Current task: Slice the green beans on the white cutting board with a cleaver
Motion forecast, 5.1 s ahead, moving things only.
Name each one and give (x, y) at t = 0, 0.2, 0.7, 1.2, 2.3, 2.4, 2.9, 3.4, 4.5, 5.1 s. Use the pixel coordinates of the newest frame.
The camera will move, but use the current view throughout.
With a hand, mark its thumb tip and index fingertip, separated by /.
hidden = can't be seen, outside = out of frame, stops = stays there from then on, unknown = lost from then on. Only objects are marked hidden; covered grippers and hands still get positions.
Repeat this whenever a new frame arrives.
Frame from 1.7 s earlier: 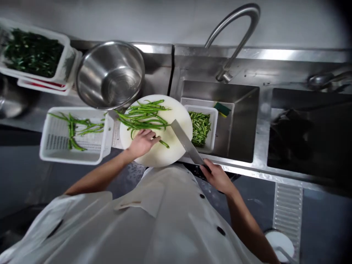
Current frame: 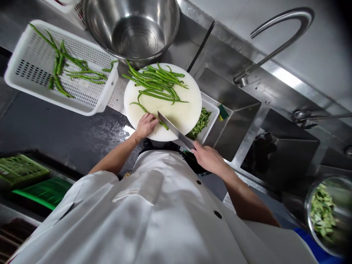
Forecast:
steel cleaver: (175, 131) (169, 126) (163, 120) (165, 123) (174, 123) (174, 124) (170, 130) (166, 129) (170, 131) (169, 131)
long green bean: (150, 115) (148, 114) (146, 112) (149, 115) (152, 118) (153, 118) (155, 123) (153, 123) (153, 118) (156, 118)
left hand: (155, 122)/(159, 122) (156, 122)/(159, 122) (152, 119)/(155, 120) (155, 121)/(158, 122) (149, 116)/(152, 116) (150, 118)/(154, 117) (151, 121)/(155, 122) (150, 120)/(154, 122) (152, 124)/(156, 126) (155, 119)/(157, 121)
right hand: (193, 150)/(193, 149) (184, 143)/(185, 141) (176, 136)/(176, 133) (181, 141)/(182, 139) (185, 140)/(186, 138) (186, 142)/(187, 140) (187, 149)/(187, 147) (177, 144)/(178, 142) (183, 149)/(183, 147) (181, 151)/(182, 150)

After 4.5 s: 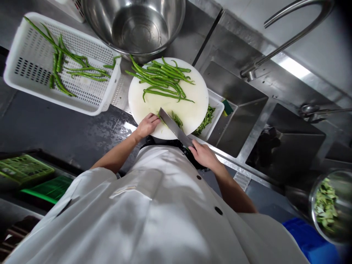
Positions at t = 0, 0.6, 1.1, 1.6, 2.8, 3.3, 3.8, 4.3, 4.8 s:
steel cleaver: (176, 129) (176, 130) (176, 128) (193, 120) (188, 130) (178, 130) (170, 125) (165, 122) (177, 125)
long green bean: hidden hidden hidden (140, 66) (155, 114) (151, 114) (150, 114) (147, 112) (155, 118)
left hand: (158, 122)/(161, 124) (161, 118)/(162, 119) (157, 99)/(161, 99) (140, 75)/(143, 77) (159, 120)/(162, 120) (156, 120)/(159, 120) (156, 121)/(160, 121) (157, 120)/(159, 122) (154, 117)/(155, 118)
right hand: (190, 147)/(190, 145) (189, 150)/(190, 149) (186, 147)/(186, 144) (200, 138)/(199, 139) (202, 150)/(201, 148) (195, 150)/(195, 148) (186, 144)/(187, 141) (179, 137)/(179, 136) (189, 142)/(190, 139)

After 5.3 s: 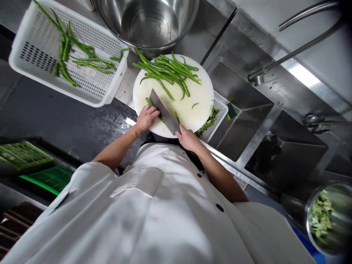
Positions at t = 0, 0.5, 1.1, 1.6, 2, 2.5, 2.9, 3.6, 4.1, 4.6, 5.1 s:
steel cleaver: (166, 115) (179, 122) (173, 121) (173, 121) (169, 114) (197, 117) (222, 118) (174, 119) (174, 118) (174, 124) (170, 119)
long green bean: (155, 111) (163, 119) (163, 118) (162, 116) (160, 117) hidden hidden hidden hidden hidden hidden
long green bean: hidden hidden hidden hidden hidden (153, 88) (157, 108) (157, 108) (156, 107) (159, 112) (157, 108)
left hand: (158, 115)/(160, 117) (157, 115)/(160, 116) (160, 115)/(164, 117) (157, 115)/(162, 116) (155, 112)/(159, 114) (160, 93)/(164, 96) (163, 115)/(166, 116) (165, 116)/(166, 119) (162, 114)/(164, 117) (157, 110)/(159, 111) (156, 109)/(159, 111)
right hand: (179, 134)/(179, 132) (191, 142)/(192, 139) (185, 138)/(186, 136) (187, 138)/(189, 136) (181, 132)/(181, 131) (200, 135)/(201, 139) (218, 135)/(218, 138) (187, 142)/(187, 140) (184, 136)/(184, 134) (186, 146)/(187, 144) (179, 137)/(180, 135)

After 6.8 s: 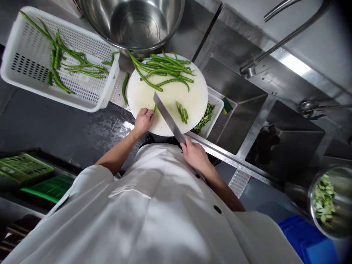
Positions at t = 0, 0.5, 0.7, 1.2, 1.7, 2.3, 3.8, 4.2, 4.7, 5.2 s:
steel cleaver: (169, 120) (185, 122) (186, 129) (181, 127) (180, 128) (184, 125) (185, 125) (179, 127) (170, 126) (218, 117)
left hand: (152, 114)/(154, 116) (155, 99)/(156, 98) (166, 100)/(168, 101) (162, 116)/(166, 116) (163, 117)/(166, 118) (167, 117)/(169, 117) (164, 117)/(166, 118) (164, 118)/(166, 118) (124, 85)/(126, 86) (125, 100)/(124, 98)
right hand: (182, 144)/(183, 140) (192, 147)/(192, 145) (195, 152)/(194, 151) (191, 149)/(190, 147) (194, 147)/(194, 144) (201, 143)/(201, 141) (198, 145)/(198, 143) (193, 146)/(193, 145) (184, 144)/(183, 143) (214, 135)/(216, 139)

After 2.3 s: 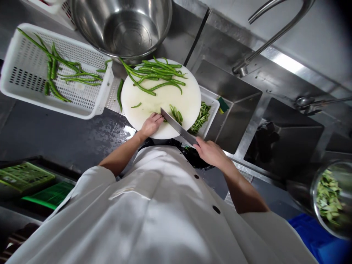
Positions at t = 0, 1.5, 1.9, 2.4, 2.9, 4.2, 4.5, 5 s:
steel cleaver: (178, 128) (179, 128) (174, 129) (165, 129) (211, 118) (176, 127) (164, 118) (163, 117)
long green bean: (119, 94) (119, 94) (119, 94) (118, 88) (120, 97) (150, 114) (148, 112) (146, 113)
left hand: (162, 120)/(165, 120) (159, 121)/(161, 121) (159, 121)/(161, 121) (118, 92)/(121, 92) (120, 106)/(120, 104) (158, 120)/(160, 120) (159, 121)/(162, 121) (154, 118)/(157, 119)
right hand: (196, 145)/(196, 143) (193, 147)/(193, 144) (188, 148)/(189, 147) (179, 146)/(178, 145) (208, 136)/(211, 140) (192, 148)/(193, 146) (180, 138)/(181, 136) (175, 134)/(176, 131)

